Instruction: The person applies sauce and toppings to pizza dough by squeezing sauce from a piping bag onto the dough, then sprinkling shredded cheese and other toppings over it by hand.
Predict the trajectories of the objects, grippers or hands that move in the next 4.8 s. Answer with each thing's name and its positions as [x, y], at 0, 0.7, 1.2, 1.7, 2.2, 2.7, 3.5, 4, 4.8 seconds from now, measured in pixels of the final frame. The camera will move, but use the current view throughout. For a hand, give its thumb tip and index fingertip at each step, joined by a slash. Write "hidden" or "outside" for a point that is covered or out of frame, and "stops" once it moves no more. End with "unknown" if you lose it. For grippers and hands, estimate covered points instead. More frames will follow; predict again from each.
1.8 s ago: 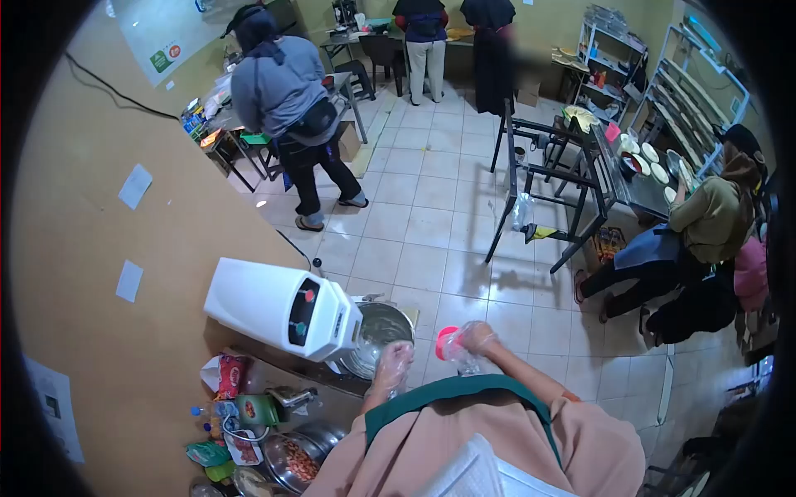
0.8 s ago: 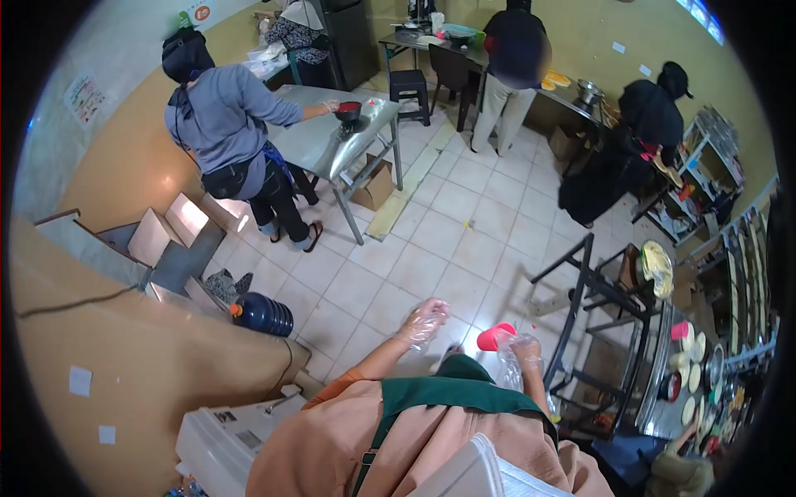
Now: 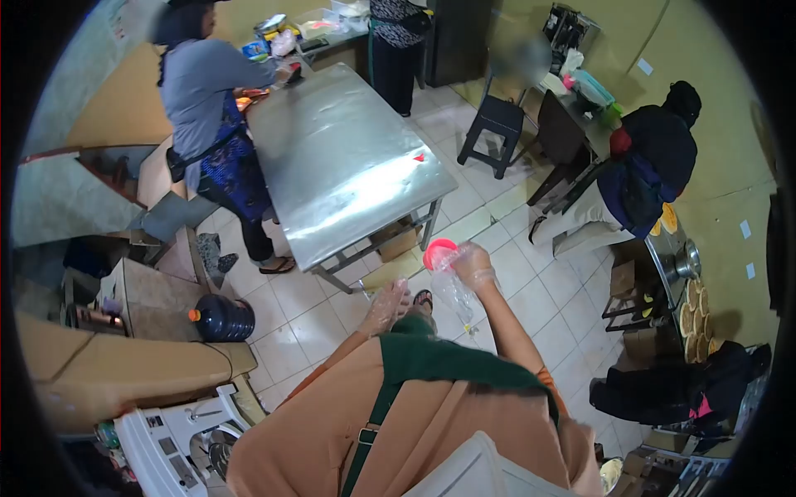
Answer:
pink plastic cup: [439, 255] [413, 163] [412, 161] [415, 187] [404, 205] [413, 163] stops
clear plastic piping bag: [455, 293] [424, 179] [433, 175] [424, 192] [412, 203] [403, 161] [417, 169] stops
white Primayo mayonnaise pouch: [572, 62] [572, 62] [572, 62] [572, 62] [572, 62] [572, 62] [570, 45] [493, 20] [417, 71]
left hand: [402, 282]/[406, 289] [402, 158]/[397, 163] [418, 155]/[423, 162] [403, 186]/[405, 192] [410, 169]/[395, 182] [439, 108]/[420, 116] [489, 51]/[466, 48] [499, 21]/[484, 25] [452, 56]/[433, 68]
right hand: [452, 258]/[458, 255] [423, 151]/[424, 152] [418, 133]/[418, 136] [411, 156]/[412, 159] [438, 124]/[434, 131] [553, 61]/[554, 68] [574, 40]/[576, 43] [506, 15]/[498, 17] [458, 88]/[440, 94]

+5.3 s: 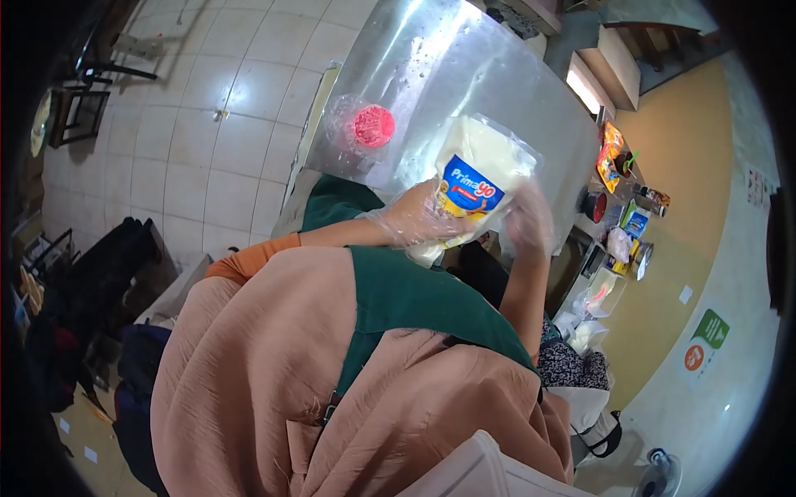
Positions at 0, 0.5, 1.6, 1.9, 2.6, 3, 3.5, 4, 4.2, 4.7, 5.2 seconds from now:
white Primayo mayonnaise pouch: [474, 184] [410, 167] [408, 174] [396, 177] [427, 353] [400, 436] [435, 430] [394, 277] [389, 207] [383, 193] [401, 195]
left hand: [469, 232]/[469, 205] [409, 152]/[421, 163] [417, 180]/[404, 189] [395, 198]/[374, 182] [418, 379]/[432, 354] [393, 443]/[401, 433] [434, 454]/[448, 437] [420, 289]/[417, 261] [393, 172]/[396, 176] [383, 144]/[390, 164] [420, 189]/[411, 181]
right hand: [512, 174]/[493, 157] [413, 119]/[417, 114] [432, 146]/[423, 142] [437, 181]/[429, 164] [438, 407]/[437, 398] [408, 471]/[403, 464] [448, 452]/[448, 447] [424, 268]/[426, 255] [405, 165]/[411, 164] [402, 139]/[409, 146] [445, 175]/[443, 179]

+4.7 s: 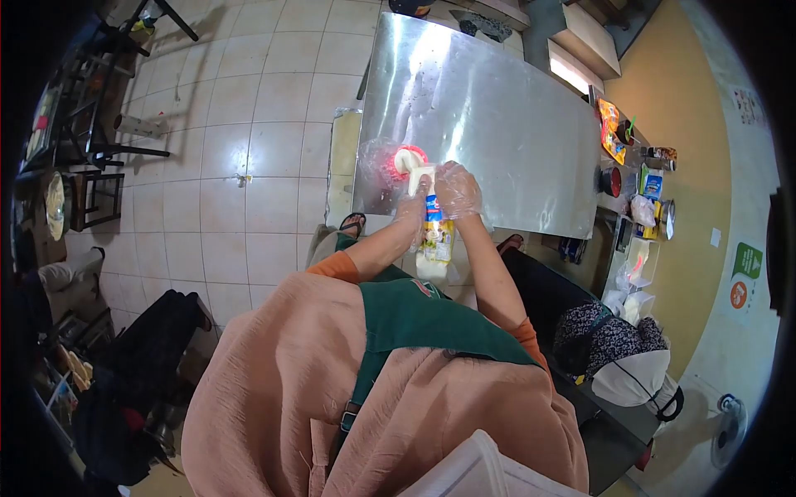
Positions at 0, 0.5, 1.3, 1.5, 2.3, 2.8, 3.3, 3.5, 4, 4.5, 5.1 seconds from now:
white Primayo mayonnaise pouch: [430, 220] [449, 217] [502, 453] [463, 486] [430, 496] [419, 477] [421, 482] [419, 479] [428, 483] hidden hidden
left hand: [424, 176]/[432, 192] [469, 207]/[457, 203] [478, 335]/[474, 330] [488, 376]/[484, 370] [485, 389]/[480, 384] [476, 375]/[472, 371] [468, 365]/[465, 361] [468, 364]/[464, 359] [465, 355]/[459, 351] [440, 336]/[431, 326] [278, 254]/[278, 255]
right hand: [439, 169]/[445, 173] [487, 191]/[484, 194] [508, 474]/[505, 468] outside/[469, 496] outside [421, 492]/[417, 489] outside [415, 496]/[408, 496] outside [465, 367]/[466, 359] [390, 175]/[414, 143]

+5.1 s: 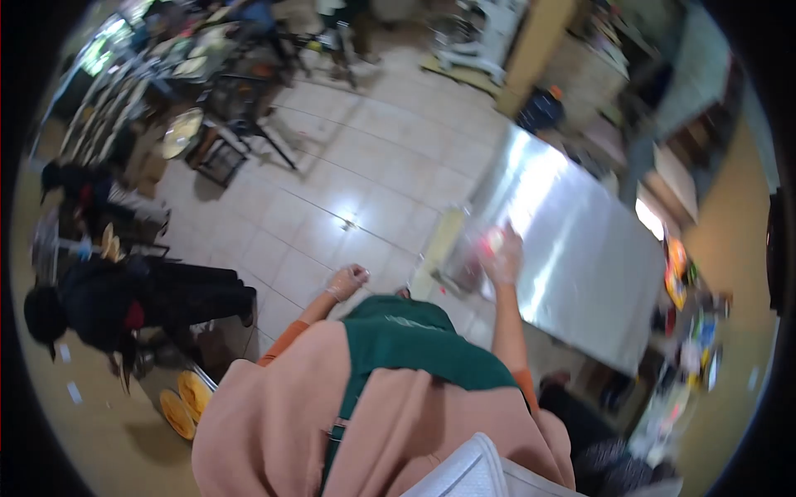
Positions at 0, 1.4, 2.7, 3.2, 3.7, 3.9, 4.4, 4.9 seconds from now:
pink plastic cup: [491, 244] [511, 254] [532, 161] [481, 16] outside outside outside outside
clear plastic piping bag: [479, 248] [509, 245] [522, 127] outside outside outside outside outside
left hand: [366, 273]/[364, 276] [494, 239]/[501, 224] [427, 87]/[431, 82] [474, 4]/outside outside outside outside unknown
right hand: [483, 243]/[508, 223] [504, 253]/[519, 246] [518, 131]/[526, 136] [469, 0]/outside outside outside outside outside

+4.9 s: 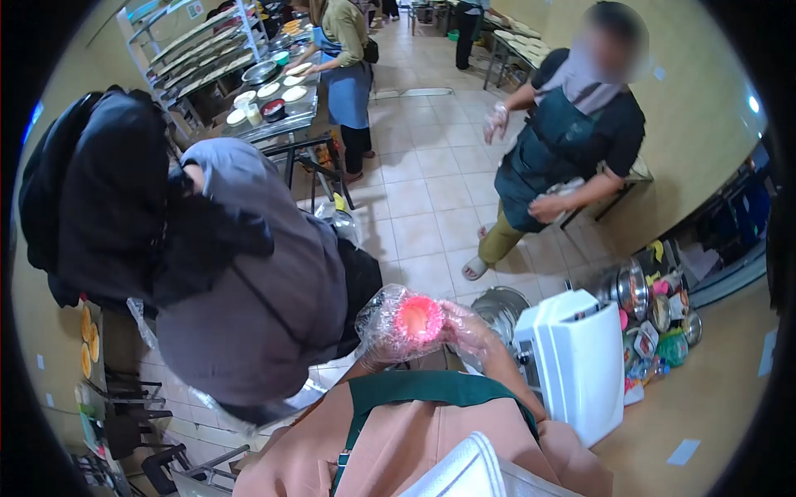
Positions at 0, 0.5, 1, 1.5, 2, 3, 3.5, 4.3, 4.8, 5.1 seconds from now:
pink plastic cup: [418, 319] [365, 224] hidden hidden hidden hidden [357, 38] stops
clear plastic piping bag: [399, 323] [354, 232] [394, 105] [429, 48] [421, 24] [374, 35] [358, 39] stops
right hand: [438, 312]/[427, 306] [382, 209]/[376, 210] [414, 92]/[408, 95] [449, 41]/[447, 42] [431, 19]/[430, 20] [371, 21]/[372, 23] [345, 36]/[345, 42] [361, 27]/[366, 27] [361, 24]/[360, 23] [360, 22]/[359, 21]

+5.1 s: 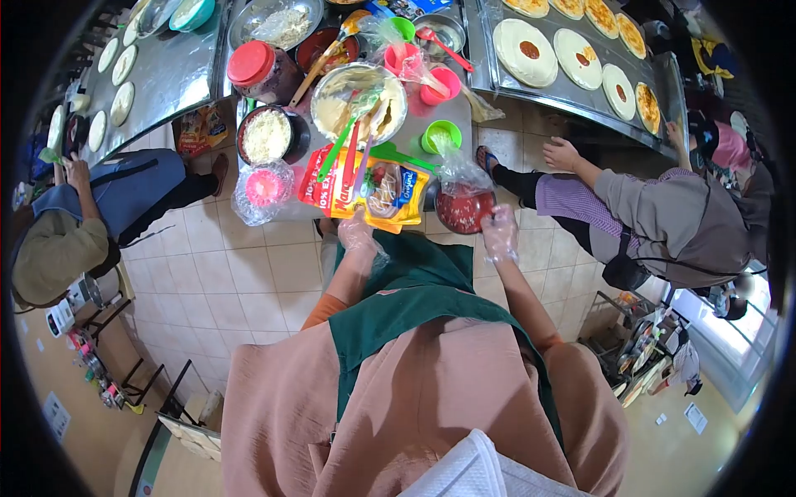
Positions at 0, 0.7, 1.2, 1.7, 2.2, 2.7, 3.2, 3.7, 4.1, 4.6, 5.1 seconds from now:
red and yellow Mamayo pouch: [371, 188] [365, 189] [352, 189] [354, 214] [332, 244] [289, 219] [291, 204] [292, 202] [298, 205] [284, 225] [295, 220]
dark red sauce bowl: [465, 205] [447, 149] stops
left hand: [359, 204]/[363, 207] [353, 212]/[341, 217] [360, 202]/[354, 199] [348, 217]/[345, 203] [326, 261]/[326, 247] [273, 224]/[285, 216] [275, 198]/[291, 199] [276, 198]/[294, 200] [261, 197]/[286, 207] [257, 213]/[275, 214] [269, 210]/[287, 215]
right hand: [487, 218]/[494, 213] [439, 199]/[450, 192] [372, 196]/[386, 168] [363, 213]/[373, 197] [358, 264]/[365, 248] [256, 189]/[283, 186] [262, 179]/[280, 179] [258, 184]/[273, 179] [270, 194]/[289, 188] [263, 212]/[276, 211] [255, 209]/[268, 203]

